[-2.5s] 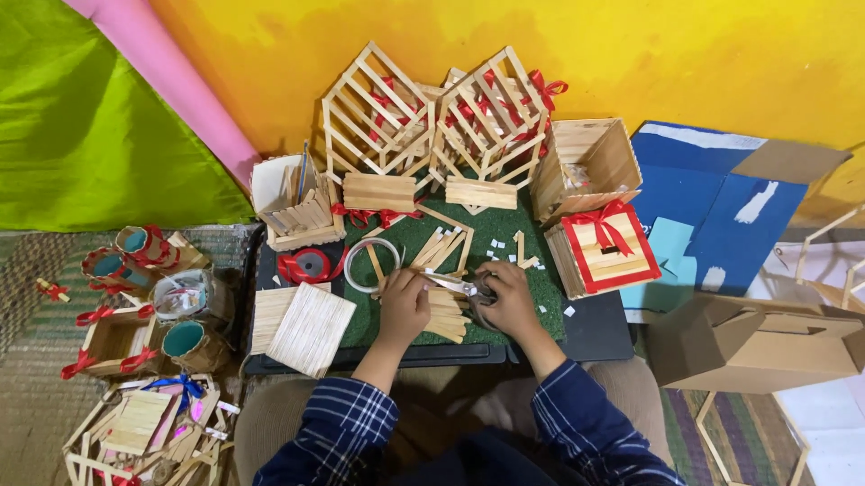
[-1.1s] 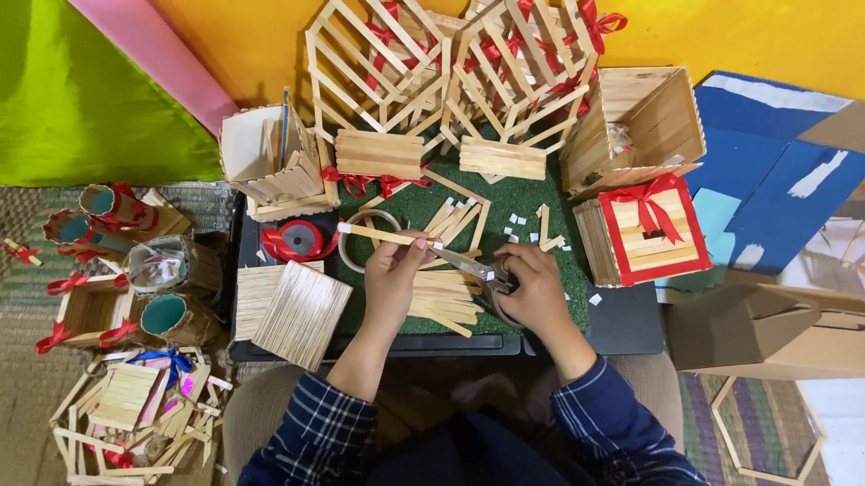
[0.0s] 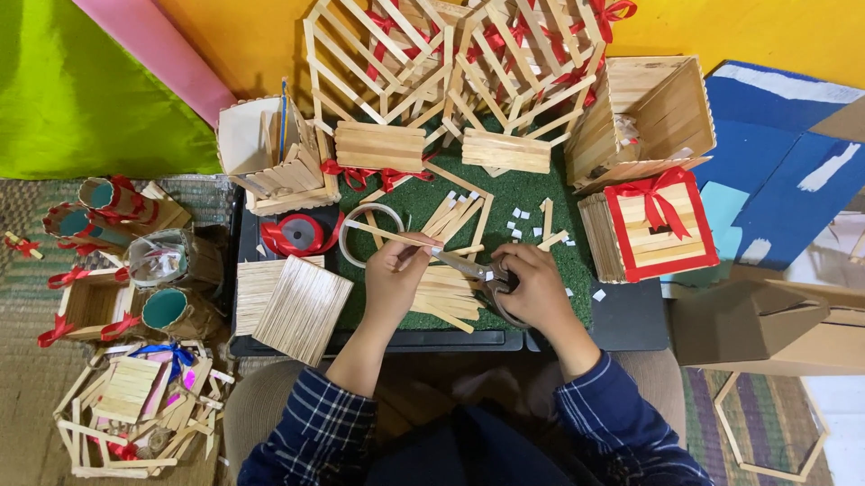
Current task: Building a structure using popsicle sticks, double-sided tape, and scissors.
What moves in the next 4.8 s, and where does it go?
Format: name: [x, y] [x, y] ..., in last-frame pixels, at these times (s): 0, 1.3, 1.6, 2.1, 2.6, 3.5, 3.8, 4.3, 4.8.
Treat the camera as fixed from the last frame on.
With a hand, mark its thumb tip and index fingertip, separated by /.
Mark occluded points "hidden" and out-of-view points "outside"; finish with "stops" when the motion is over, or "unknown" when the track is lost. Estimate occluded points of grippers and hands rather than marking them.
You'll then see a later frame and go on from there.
metal scissors with dark handles: [487, 275] [519, 263] [510, 262] [473, 261] [471, 269] [483, 273] [506, 254] [507, 253] [512, 251]
white double-sided tape roll: [372, 235] [372, 235] [371, 238] [352, 218] [367, 219] [371, 220] [346, 225] [367, 224] [390, 236]
popsicle stick with taped ends: [392, 236] [432, 229] [430, 229] [430, 229] [430, 229] [430, 229] hidden hidden hidden
left hand: [431, 252]/[434, 246] [425, 243]/[424, 231] [402, 253]/[393, 248] [366, 237]/[362, 231] [377, 240]/[378, 233] [418, 249]/[419, 245] [404, 237]/[405, 234] [432, 261]/[437, 250] [429, 266]/[423, 279]
right hand: [495, 290]/[502, 278] [518, 269]/[538, 268] [510, 265]/[527, 267] [486, 277]/[490, 258] [486, 281]/[487, 262] [488, 283]/[501, 276] [494, 259]/[516, 262] [493, 258]/[516, 261] [499, 253]/[520, 257]

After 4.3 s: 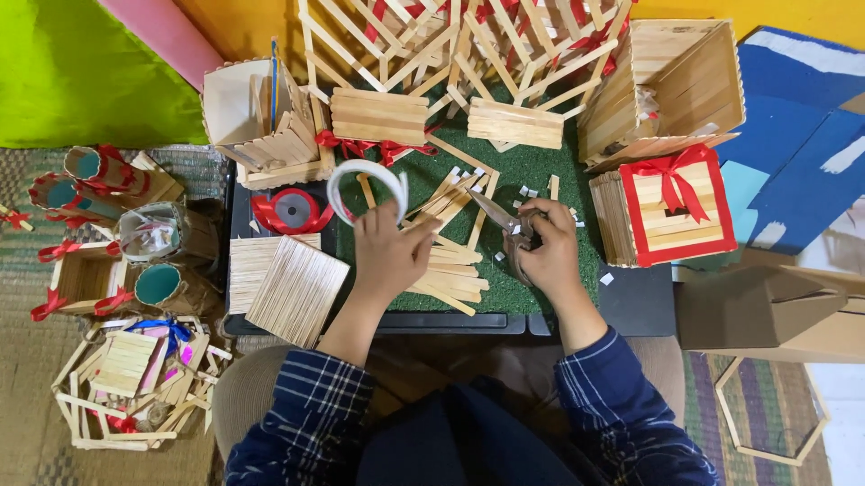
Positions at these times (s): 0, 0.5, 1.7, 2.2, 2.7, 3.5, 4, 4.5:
metal scissors with dark handles: [515, 228] [520, 226] [502, 254] [494, 260] [499, 258] [522, 237] [512, 263] [502, 265]
white double-sided tape roll: [366, 194] [391, 208] [406, 211] [420, 222] [405, 211] [373, 217] stops
left hand: [435, 235]/[440, 224] [432, 241]/[425, 254] [407, 248]/[409, 217] [421, 259]/[427, 232] [416, 247]/[424, 221] [453, 257]/[458, 246] [413, 268]/[437, 256] [416, 272]/[444, 256]
right hand: [500, 233]/[523, 237] [506, 228]/[528, 233] [478, 293]/[513, 265] [474, 300]/[505, 274] [478, 292]/[508, 269] [499, 261]/[536, 247] [528, 275]/[532, 251] [525, 277]/[524, 253]

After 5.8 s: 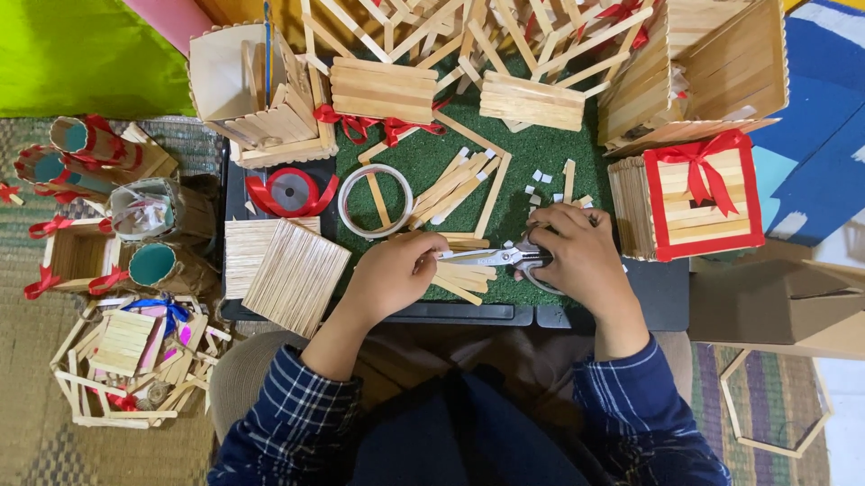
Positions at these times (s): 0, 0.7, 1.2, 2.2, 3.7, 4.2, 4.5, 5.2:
metal scissors with dark handles: [514, 255] [517, 254] [536, 225] [513, 253] [534, 227] [528, 236] [488, 268] [479, 276]
white double-sided tape roll: [374, 200] [374, 200] [374, 200] [427, 205] [363, 193] stops
popsicle stick with taped ends: [403, 254] [406, 244] [418, 243] [418, 243] [417, 244] [403, 215] [375, 206] [365, 214]
left hand: [430, 260]/[446, 250] [434, 241]/[431, 239] [438, 222]/[442, 211] [425, 245]/[431, 245] [428, 248]/[434, 242] [409, 223]/[399, 213] [391, 215]/[380, 188] [404, 226]/[407, 212]
right hand: [534, 267]/[533, 243] [535, 266]/[539, 243] [538, 232]/[555, 228] [484, 298]/[522, 256] [506, 250]/[549, 240] [498, 266]/[543, 248] [470, 298]/[505, 274] [463, 307]/[499, 278]

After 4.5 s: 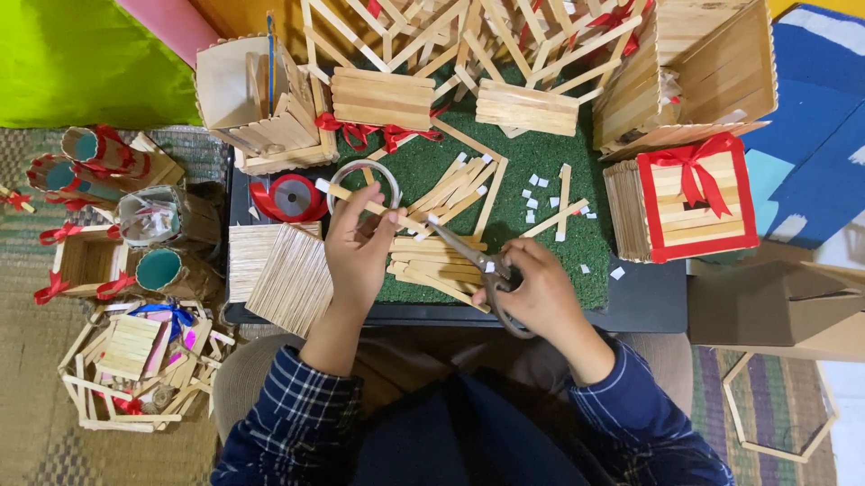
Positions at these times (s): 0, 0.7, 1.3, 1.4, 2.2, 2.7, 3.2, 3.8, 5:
metal scissors with dark handles: [487, 267] [478, 275] [477, 277] [477, 277] [530, 231] [534, 221] [538, 218] [543, 212] [544, 213]
popsicle stick with taped ends: [376, 207] [366, 214] [366, 215] [367, 214] [395, 204] [432, 182] [437, 182] hidden hidden
left hand: [390, 215]/[379, 188] [403, 225]/[406, 211] [413, 235]/[408, 221] [415, 236]/[409, 220] [399, 222]/[419, 196] [410, 208]/[447, 170] [427, 202]/[424, 206] [411, 179]/[413, 173] [435, 202]/[433, 197]
right hand: [469, 297]/[504, 273] [462, 305]/[497, 277] [466, 306]/[498, 278] [466, 307]/[496, 279] [504, 241]/[546, 236] [504, 230]/[549, 230] [508, 223]/[551, 226] [511, 222]/[554, 221] [511, 224]/[557, 222]

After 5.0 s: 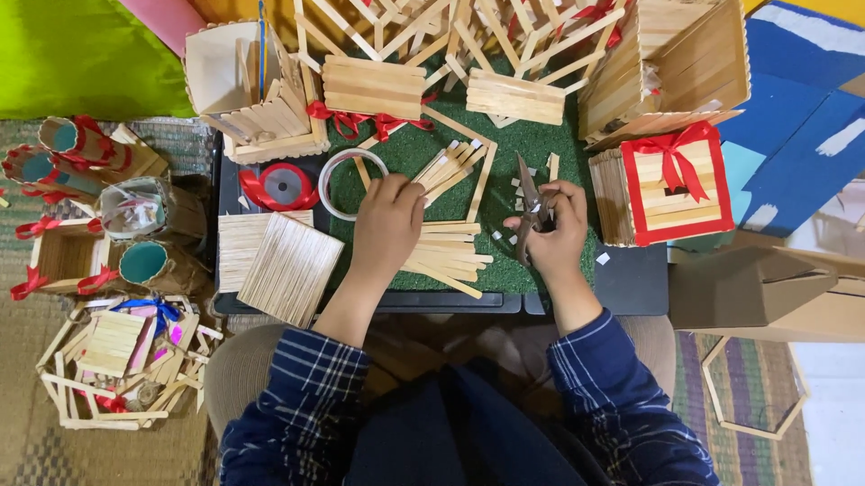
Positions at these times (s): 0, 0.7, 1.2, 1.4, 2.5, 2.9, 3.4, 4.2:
metal scissors with dark handles: [531, 207] [532, 205] [531, 208] [524, 213] [504, 244] [511, 271] [532, 248] [495, 237]
white double-sided tape roll: [354, 184] [354, 184] [354, 180] [391, 175] [452, 211] [435, 203] [415, 190] [401, 191]
left hand: [426, 197]/[423, 192] [445, 236]/[445, 226] [376, 208]/[370, 203] [410, 209]/[403, 199] [472, 250]/[473, 233] [446, 227]/[448, 216] [438, 224]/[432, 213] [387, 218]/[397, 214]
right hand: [499, 217]/[543, 215] [500, 217]/[543, 216] [498, 219]/[541, 217] [496, 219]/[527, 220] [485, 240]/[499, 234] [491, 251]/[503, 253] [500, 250]/[516, 234] [470, 280]/[502, 246]

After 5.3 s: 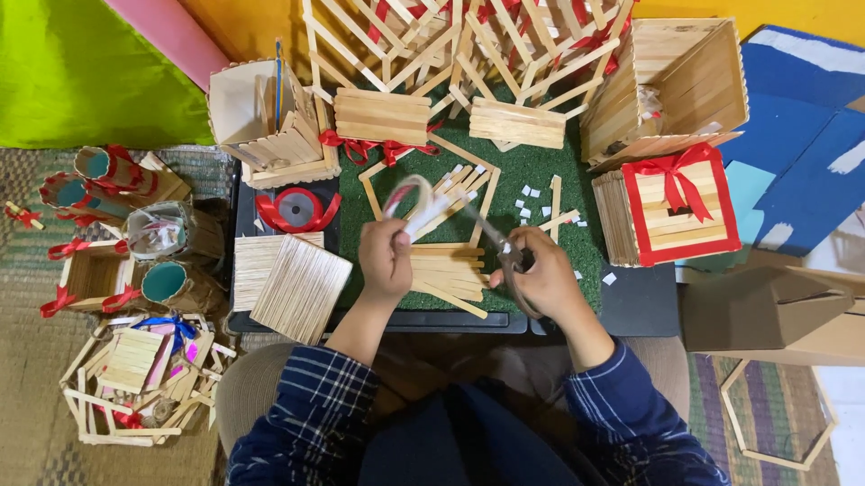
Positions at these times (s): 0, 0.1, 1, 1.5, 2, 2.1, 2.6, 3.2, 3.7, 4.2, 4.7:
metal scissors with dark handles: [504, 248] [515, 237] [518, 231] [490, 253] [487, 257] [486, 257] [487, 258] [486, 258] [497, 253] [531, 234] [514, 252]
white double-sided tape roll: [407, 208] [378, 195] [388, 201] [388, 201] [388, 201] [388, 201] [388, 201] [388, 201] [388, 201] [390, 201] [412, 196]
popsicle stick with a taped end: hidden hidden hidden [386, 244] [382, 250] [381, 250] [382, 249] [381, 250] [368, 248] [398, 256] [398, 256]
left hand: [404, 235]/[412, 224] [395, 217]/[397, 209] [434, 239]/[458, 232] [406, 243]/[425, 236] [409, 247]/[426, 246] [410, 247]/[427, 246] [419, 252]/[427, 250] [422, 251]/[426, 251] [411, 232]/[409, 231] [421, 226]/[409, 216] [402, 237]/[409, 232]
right hand: [485, 280]/[514, 259] [489, 267]/[527, 248] [493, 248]/[533, 239] [503, 265]/[513, 244] [503, 261]/[510, 245] [504, 261]/[510, 245] [505, 259]/[508, 246] [505, 266]/[510, 247] [505, 259]/[524, 248] [502, 246]/[545, 237] [487, 297]/[518, 253]

